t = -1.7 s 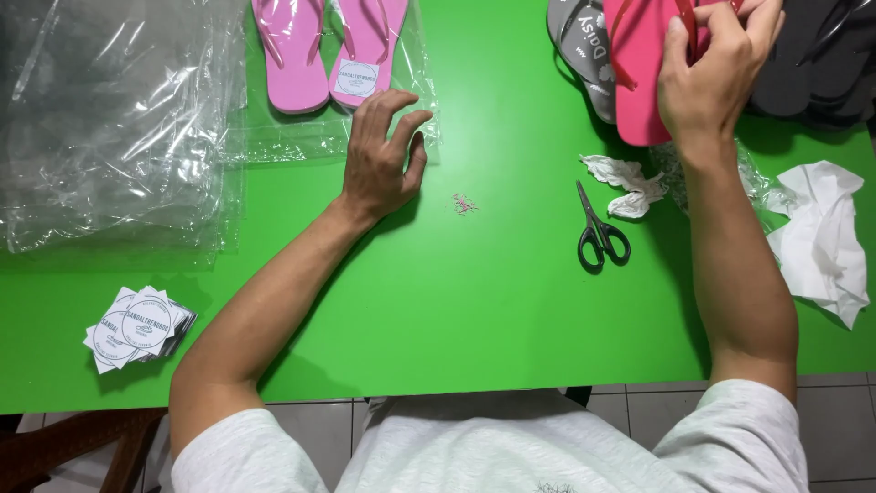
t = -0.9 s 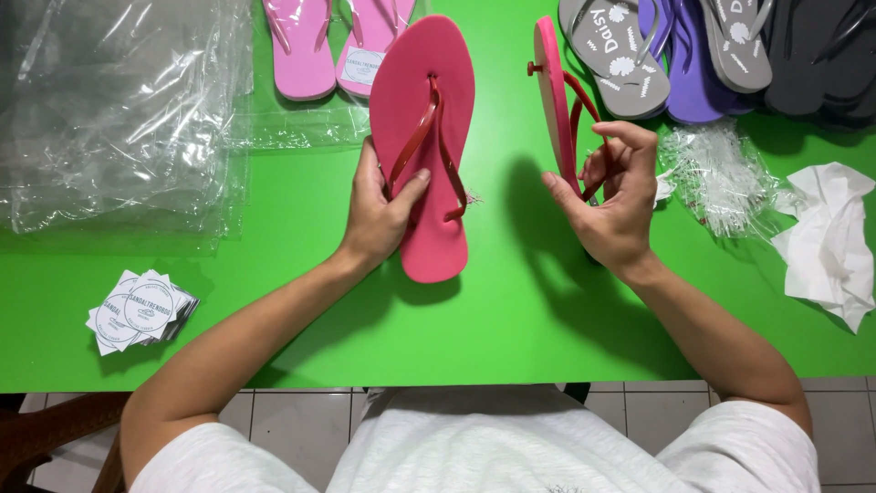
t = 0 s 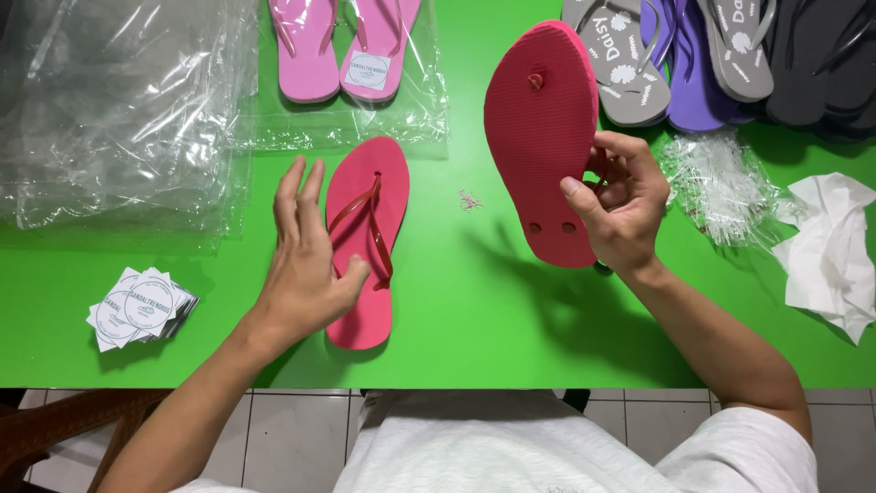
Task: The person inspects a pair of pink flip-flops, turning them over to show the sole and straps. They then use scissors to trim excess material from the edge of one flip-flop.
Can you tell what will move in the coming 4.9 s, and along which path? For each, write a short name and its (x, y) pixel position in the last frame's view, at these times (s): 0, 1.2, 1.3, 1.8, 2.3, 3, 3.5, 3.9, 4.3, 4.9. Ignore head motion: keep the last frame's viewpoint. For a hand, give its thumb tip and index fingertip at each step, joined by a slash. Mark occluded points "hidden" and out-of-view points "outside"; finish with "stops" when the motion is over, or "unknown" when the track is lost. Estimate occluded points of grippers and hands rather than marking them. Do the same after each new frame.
hot pink flip-flop with red straps and size sticker: (546, 144) (517, 148) (515, 149) (510, 139) (500, 130) (532, 108) (527, 99) (498, 120) (489, 123) (489, 127)
left hand: (352, 264)/(323, 164) (509, 193)/(487, 153) (514, 198)/(490, 157) (497, 175)/(481, 140) (489, 159)/(472, 125) (515, 208)/(487, 110) (515, 209)/(512, 155) (493, 175)/(455, 101) (457, 151)/(450, 117) (454, 149)/(461, 125)
right hand: (572, 177)/(595, 135) (559, 154)/(574, 144) (561, 152)/(574, 145) (606, 156)/(617, 165) (546, 237)/(552, 196) (547, 218)/(551, 186) (538, 230)/(557, 174) (527, 243)/(537, 190) (531, 238)/(539, 190) (528, 239)/(537, 198)

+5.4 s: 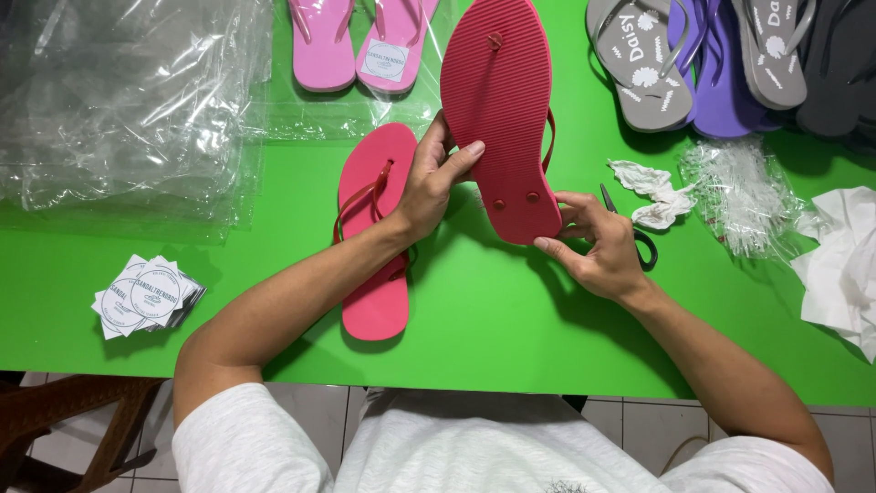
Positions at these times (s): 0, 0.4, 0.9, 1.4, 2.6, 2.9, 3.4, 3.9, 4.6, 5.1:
left hand: (479, 143)/(481, 114) (476, 142)/(483, 115) (476, 144)/(481, 123) (472, 144)/(482, 125) (522, 194)/(476, 96) (522, 198)/(480, 102) (522, 198)/(513, 115) (503, 174)/(521, 137) (503, 159)/(497, 142) (484, 149)/(491, 136)
right hand: (539, 239)/(550, 193) (538, 239)/(548, 195) (538, 239)/(548, 195) (539, 240)/(547, 196) (559, 219)/(574, 200) (531, 238)/(535, 229) (525, 244)/(528, 208) (510, 228)/(544, 161) (533, 204)/(517, 171) (475, 261)/(495, 177)

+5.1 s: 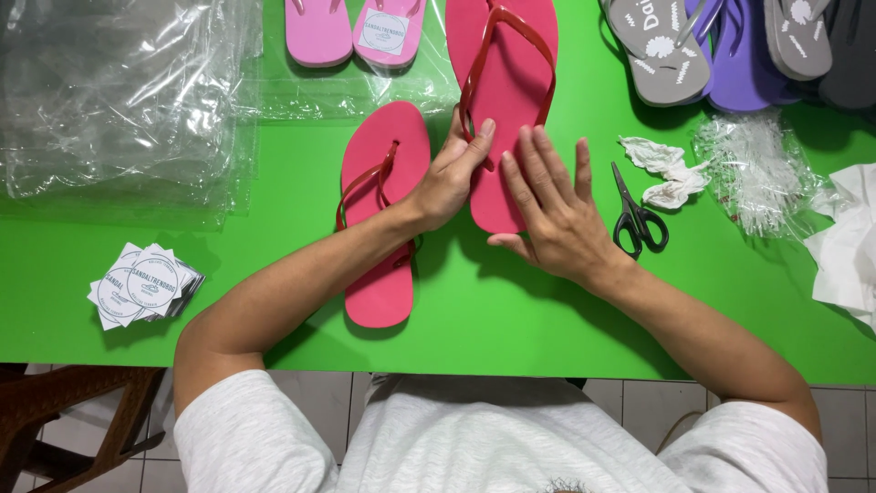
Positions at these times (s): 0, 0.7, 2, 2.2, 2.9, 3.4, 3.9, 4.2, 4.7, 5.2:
hot pink flip-flop with red straps and size sticker: (504, 93) (501, 93) (521, 114) (531, 117) (520, 120) (496, 103) (490, 98) (508, 106) (530, 111) (513, 130)
left hand: (488, 124)/(495, 111) (488, 122)/(495, 121) (526, 181)/(515, 114) (514, 146)/(525, 146) (507, 151)/(525, 118) (493, 145)/(499, 113) (480, 146)/(487, 124) (503, 139)/(515, 111) (494, 178)/(511, 144) (514, 168)/(527, 152)
right hand: (479, 243)/(500, 154) (489, 229)/(491, 182) (508, 221)/(499, 186) (517, 226)/(501, 183) (523, 211)/(506, 163) (517, 201)/(555, 130) (543, 182)/(566, 129) (555, 191)/(547, 150) (530, 192)/(558, 137) (538, 198)/(550, 144)

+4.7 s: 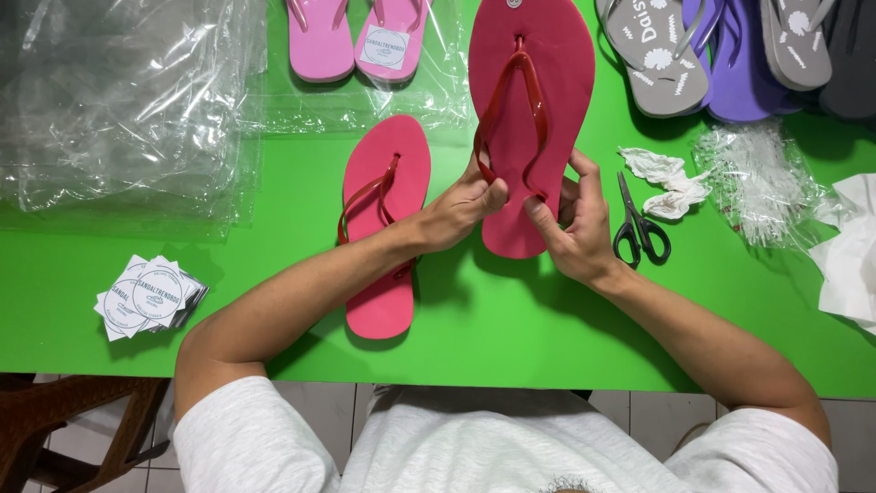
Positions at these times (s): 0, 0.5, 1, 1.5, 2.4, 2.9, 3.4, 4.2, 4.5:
hot pink flip-flop with red straps and size sticker: (528, 120) (511, 139) (515, 168) (542, 147) (548, 149) (548, 151) (550, 142) (541, 144) (537, 151)
left hand: (494, 186)/(510, 152) (512, 176)/(525, 160) (538, 203)/(524, 194) (501, 163)/(466, 106) (536, 180)/(482, 84) (532, 192)/(541, 128) (535, 199)/(489, 89) (513, 178)/(487, 88) (510, 183)/(490, 88)
right hand: (529, 199)/(556, 145) (537, 205)/(548, 152) (514, 222)/(540, 196) (545, 187)/(556, 176) (551, 194)/(566, 178) (550, 193)/(568, 174) (540, 198)/(569, 176) (556, 198)/(562, 170) (565, 187)/(561, 178)

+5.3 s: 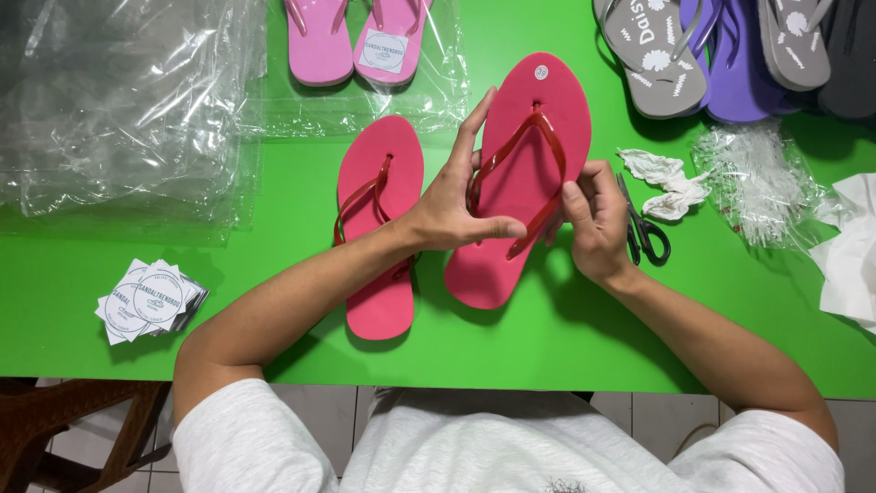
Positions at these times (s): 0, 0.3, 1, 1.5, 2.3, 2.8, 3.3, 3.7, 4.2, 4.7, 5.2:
hot pink flip-flop with red straps and size sticker: (521, 179) (517, 195) (523, 202) (523, 222) (520, 223) (522, 222) (510, 168) (512, 147) (530, 143) (587, 105) (544, 105)
left hand: (521, 219)/(497, 92) (527, 233)/(512, 97) (505, 228)/(525, 113) (505, 241)/(540, 136) (500, 244)/(542, 142) (502, 245)/(546, 146) (521, 190)/(475, 86) (518, 178)/(456, 78) (495, 164)/(508, 104) (515, 186)/(523, 155) (510, 171)/(509, 129)
right hand: (573, 186)/(563, 179) (541, 196)/(548, 183) (639, 122)/(604, 117) (616, 131)/(607, 138) (588, 136)/(583, 139) (606, 112)/(575, 137) (594, 153)/(575, 114) (524, 197)/(537, 147) (566, 177)/(564, 130) (614, 138)/(603, 107) (507, 217)/(531, 138)

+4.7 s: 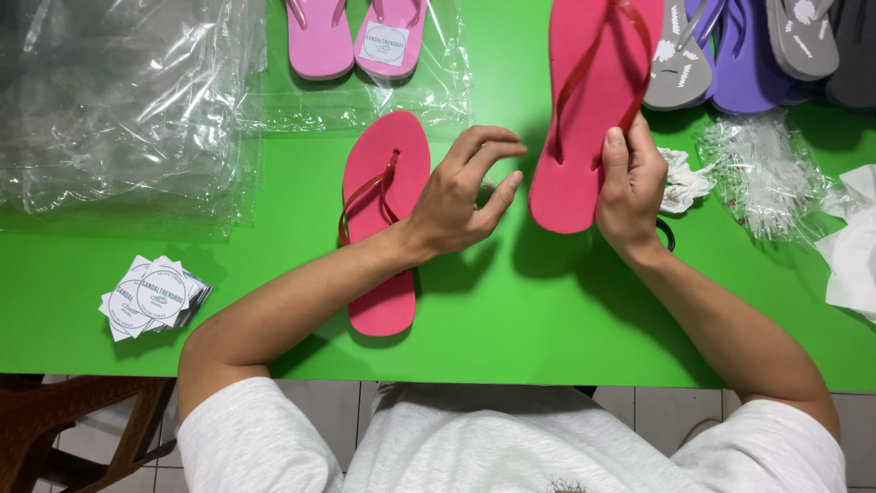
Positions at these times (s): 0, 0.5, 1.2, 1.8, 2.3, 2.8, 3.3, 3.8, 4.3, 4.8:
hot pink flip-flop with red straps and size sticker: (593, 96) (549, 96) (514, 80) (502, 104) (562, 152) (557, 146) (562, 151) (556, 126) (540, 119) (523, 102)
left hand: (518, 179)/(527, 147) (514, 163)/(513, 121) (494, 134)/(487, 103) (520, 173)/(487, 98) (525, 238)/(542, 170) (492, 204)/(552, 185) (496, 207)/(552, 194) (526, 213)/(535, 117) (517, 218)/(527, 105) (518, 197)/(505, 87)
right hand: (619, 130)/(609, 98) (510, 210)/(535, 130) (509, 239)/(486, 230) (501, 225)/(525, 158) (606, 167)/(635, 74) (639, 98)/(665, 46) (633, 113)/(672, 52) (567, 174)/(558, 108) (524, 251)/(521, 150) (512, 265)/(513, 161)

